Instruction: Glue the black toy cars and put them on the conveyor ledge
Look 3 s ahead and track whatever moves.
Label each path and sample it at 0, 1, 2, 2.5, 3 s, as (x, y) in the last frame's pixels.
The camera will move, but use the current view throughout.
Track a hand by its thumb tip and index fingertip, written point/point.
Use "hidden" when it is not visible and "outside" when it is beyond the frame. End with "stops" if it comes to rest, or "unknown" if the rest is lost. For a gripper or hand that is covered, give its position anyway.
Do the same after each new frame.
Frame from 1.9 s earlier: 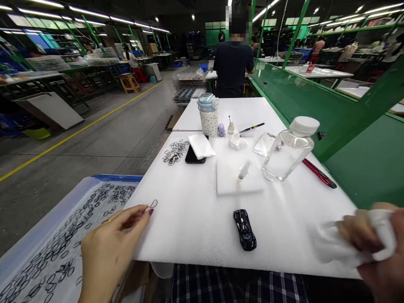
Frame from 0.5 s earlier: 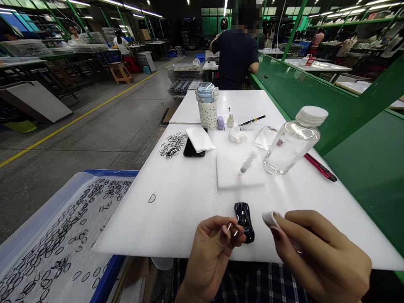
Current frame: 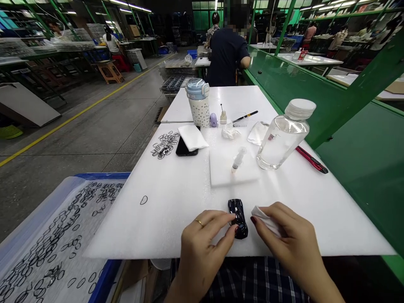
white wiping tissue: (264, 219) (257, 222) (265, 220) (255, 226) (264, 216)
left hand: (232, 226)/(237, 218) (231, 222)/(238, 208) (235, 235)/(242, 203) (244, 236)/(244, 205) (244, 234)/(244, 205)
right hand: (258, 219)/(255, 218) (249, 220)/(245, 224) (257, 220)/(253, 222) (262, 236)/(253, 223) (271, 224)/(260, 210)

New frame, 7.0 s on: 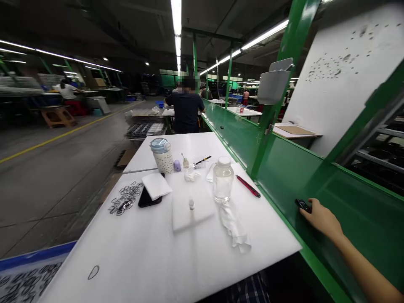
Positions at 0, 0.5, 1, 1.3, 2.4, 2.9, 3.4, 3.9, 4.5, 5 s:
black toy car: (304, 205) (203, 252) (202, 272) (209, 265) (208, 258) stops
glue syringe: hidden hidden (196, 210) (196, 215) (244, 232) (238, 232) (240, 223) (231, 229) (231, 234) (229, 237)
right hand: (303, 207)/(309, 202) (217, 262)/(199, 248) (188, 214)/(196, 221) (191, 215)/(193, 222) (260, 222)/(229, 250) (247, 217)/(233, 246) (255, 214)/(233, 235) (241, 213)/(230, 246) (241, 218)/(229, 251) (239, 222)/(229, 255)

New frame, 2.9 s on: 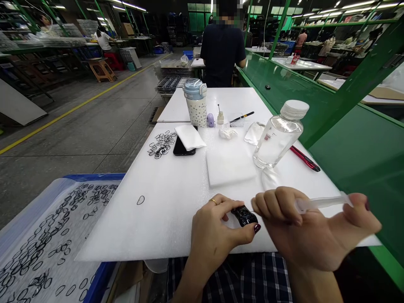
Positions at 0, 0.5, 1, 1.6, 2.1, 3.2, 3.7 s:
white wiping tissue: (270, 179) (270, 179) (270, 179) (270, 179) (270, 179) (284, 198) (288, 201)
glue syringe: (309, 204) (316, 193) (297, 198) (300, 205) (300, 208) (233, 151) (233, 151)
left hand: (255, 227)/(247, 206) (255, 230)/(248, 206) (253, 228)/(249, 205) (253, 230)/(248, 207) (256, 229)/(248, 206) (234, 240)/(233, 207) (139, 200)/(139, 202)
right hand: (351, 189)/(299, 219) (376, 189)/(300, 206) (341, 182)/(293, 217) (345, 189)/(294, 223) (352, 195)/(296, 230) (285, 169)/(281, 173) (291, 168)/(292, 183)

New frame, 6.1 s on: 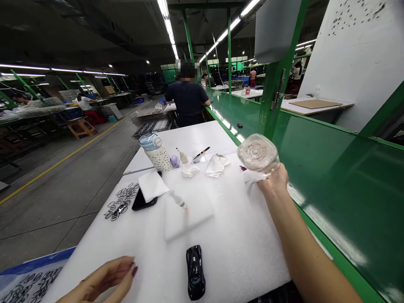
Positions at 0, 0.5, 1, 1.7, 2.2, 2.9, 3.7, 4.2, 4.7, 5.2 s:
black toy car: (195, 271) (195, 271) (195, 271) (195, 271) (195, 271) (195, 271) (197, 274) (198, 275) (205, 279) (203, 279)
white wiping tissue: hidden (217, 153) (207, 246) (197, 259) (203, 257) (220, 269) (219, 273) (222, 270) (224, 278) (215, 282)
small black-rimmed oval piece: hidden (159, 284) (154, 285) (156, 291) (152, 290) hidden hidden hidden hidden hidden

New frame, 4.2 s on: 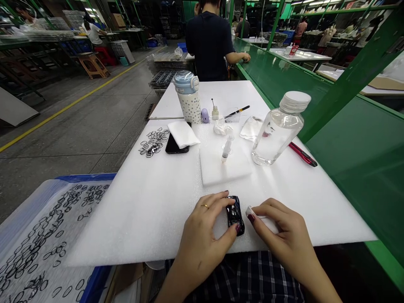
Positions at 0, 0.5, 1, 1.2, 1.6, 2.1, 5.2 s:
white wiping tissue: (259, 217) (263, 224) (253, 225) (253, 233) (299, 200) stops
left hand: (231, 225)/(237, 201) (238, 228)/(238, 207) (232, 226)/(239, 208) (229, 223)/(239, 208) (230, 219)/(239, 205) (230, 220)/(240, 206) (225, 216)/(226, 199)
right hand: (253, 217)/(249, 218) (262, 227)/(256, 217) (255, 234)/(246, 226) (267, 235)/(257, 226) (266, 222)/(266, 207) (251, 230)/(248, 222) (366, 193)/(378, 182)

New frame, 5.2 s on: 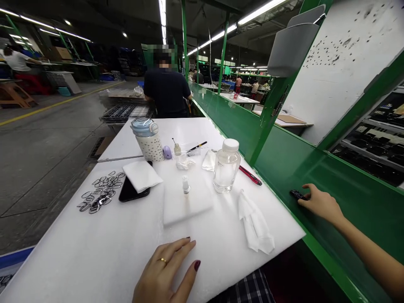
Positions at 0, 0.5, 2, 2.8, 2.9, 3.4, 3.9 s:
black toy car: (299, 196) (196, 267) (208, 258) stops
glue syringe: (186, 183) (186, 183) (243, 232) (240, 239) (240, 241) (241, 243) (227, 180)
left hand: (194, 263)/(194, 242) (185, 278)/(190, 240) (215, 270)/(212, 247) stops
right hand: (300, 199)/(304, 189) (211, 271)/(194, 258) (261, 212)/(245, 253) (263, 217)/(241, 260) (262, 217)/(241, 260) (261, 218)/(241, 251) (238, 172)/(215, 202)

